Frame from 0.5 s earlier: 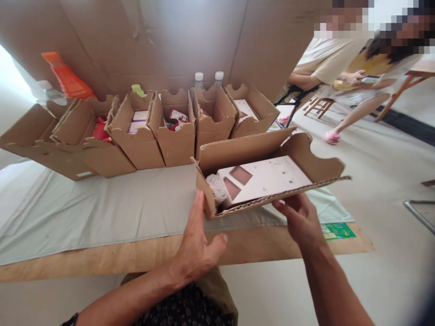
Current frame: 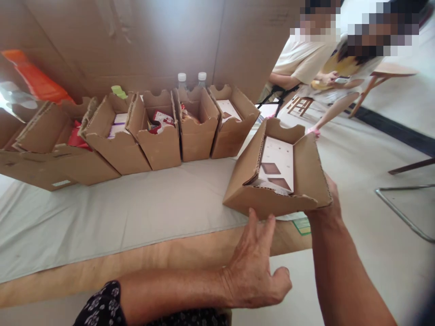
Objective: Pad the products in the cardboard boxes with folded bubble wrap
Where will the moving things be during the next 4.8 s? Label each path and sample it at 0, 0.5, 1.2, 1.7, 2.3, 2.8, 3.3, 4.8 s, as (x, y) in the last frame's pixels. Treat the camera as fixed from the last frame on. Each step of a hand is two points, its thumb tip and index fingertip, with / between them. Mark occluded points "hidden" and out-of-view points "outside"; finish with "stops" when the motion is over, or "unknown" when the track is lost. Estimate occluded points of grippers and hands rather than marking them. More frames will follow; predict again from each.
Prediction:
open cardboard box with white carton: (279, 172) (273, 173) (293, 159) (299, 156) (266, 121) (259, 118) (253, 116) (253, 116)
open cardboard box with white carton: (232, 120) (232, 120) (232, 120) (232, 120) (232, 120) (232, 120) (232, 120) (242, 179)
left hand: (283, 282)/(270, 218) (202, 208)/(207, 195) (200, 209)/(209, 201) (202, 209)/(209, 202) (203, 209)/(210, 202) (203, 209)/(210, 202) (204, 210)/(210, 202) (193, 242)/(197, 219)
right hand: (300, 172)/(297, 166) (285, 204)/(299, 182) (327, 170)/(339, 181) (344, 173)/(353, 177) (289, 133)/(297, 134) (279, 127)/(287, 129) (278, 126)/(287, 110) (271, 159)/(265, 158)

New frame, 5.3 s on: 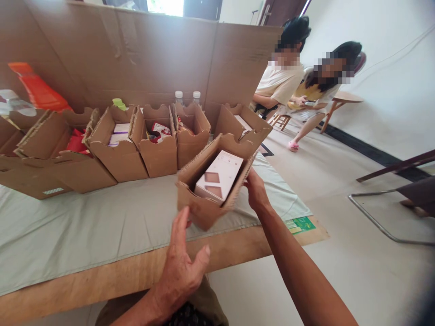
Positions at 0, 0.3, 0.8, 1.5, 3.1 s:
open cardboard box with white carton: (243, 127) (243, 127) (243, 127) (235, 131) (233, 130)
open cardboard box with white carton: (214, 185) (200, 186) (165, 190) (168, 192) (177, 180)
left hand: (199, 242)/(185, 208) (173, 224)/(159, 200) (139, 226)/(126, 210) (140, 227)/(132, 213) (136, 226)/(126, 209)

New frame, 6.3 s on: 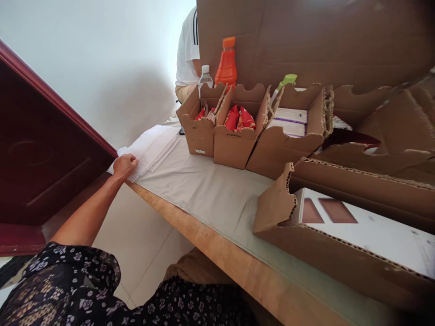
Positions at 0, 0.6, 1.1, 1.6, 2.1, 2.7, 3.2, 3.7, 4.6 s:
open cardboard box with white carton: (353, 231) (353, 231) (367, 239) (420, 221) stops
bubble wrap strip: (139, 152) (145, 169) (250, 225) (261, 215) (208, 253) (237, 289) (239, 259) (238, 256) (239, 221)
left hand: (137, 161)/(138, 162) (148, 158)/(143, 163) (273, 230)/(262, 234) (272, 214)/(260, 218) (195, 241)/(205, 237) (216, 236)/(220, 221) (223, 201)/(219, 172) (216, 272)/(228, 266) (217, 255)/(228, 252)

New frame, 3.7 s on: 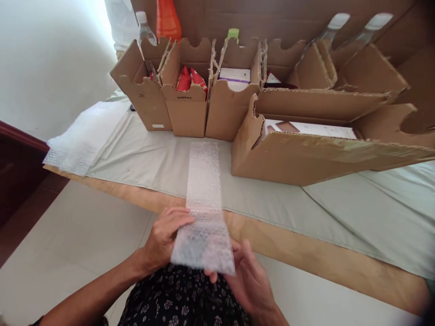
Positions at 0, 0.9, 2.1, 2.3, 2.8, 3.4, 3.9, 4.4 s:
bubble wrap strip: (205, 208) (204, 181) (206, 184) (202, 199) (210, 218) (221, 203) (246, 234) outside
left hand: (189, 229)/(197, 220) (189, 215)/(197, 209) (182, 202)/(184, 193) (198, 216)/(202, 205) (202, 210)/(208, 210) (221, 226)/(213, 197) (232, 235)/(244, 229) (279, 147)/(285, 128)
right hand: (242, 237)/(210, 249) (219, 212)/(208, 209) (216, 203)/(208, 196) (213, 216)/(209, 208) (223, 211)/(219, 213) (215, 231)/(214, 209) (257, 237)/(257, 202) outside

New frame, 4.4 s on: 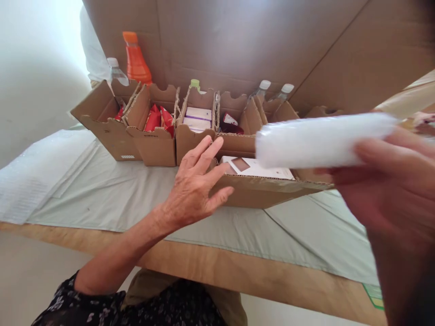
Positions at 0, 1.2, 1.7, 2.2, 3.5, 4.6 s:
open cardboard box with white carton: (262, 177) (262, 177) (262, 177) (262, 177) (226, 210) (209, 222)
bubble wrap strip: (323, 142) (215, 166) (217, 174) (194, 223) stops
left hand: (228, 186)/(231, 171) (213, 185)/(221, 182) (214, 186)/(220, 183) (211, 196)/(197, 162) (192, 249)/(177, 219) (179, 249)/(171, 242)
right hand: (317, 135)/(313, 134) (217, 162)/(217, 161) (223, 168)/(217, 172) (356, 206)/(358, 195) (303, 231)/(285, 206) (275, 164)/(272, 145)

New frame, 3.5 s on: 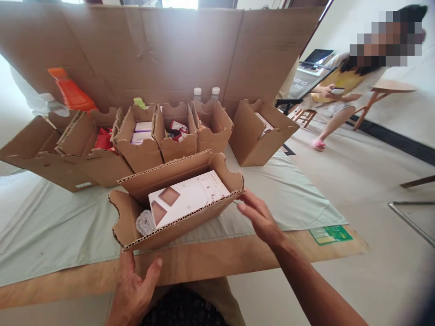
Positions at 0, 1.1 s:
open cardboard box with white carton: (180, 204) (183, 222)
left hand: (155, 250)/(140, 227) (153, 258)/(148, 255)
right hand: (235, 200)/(226, 185) (216, 153)/(214, 138)

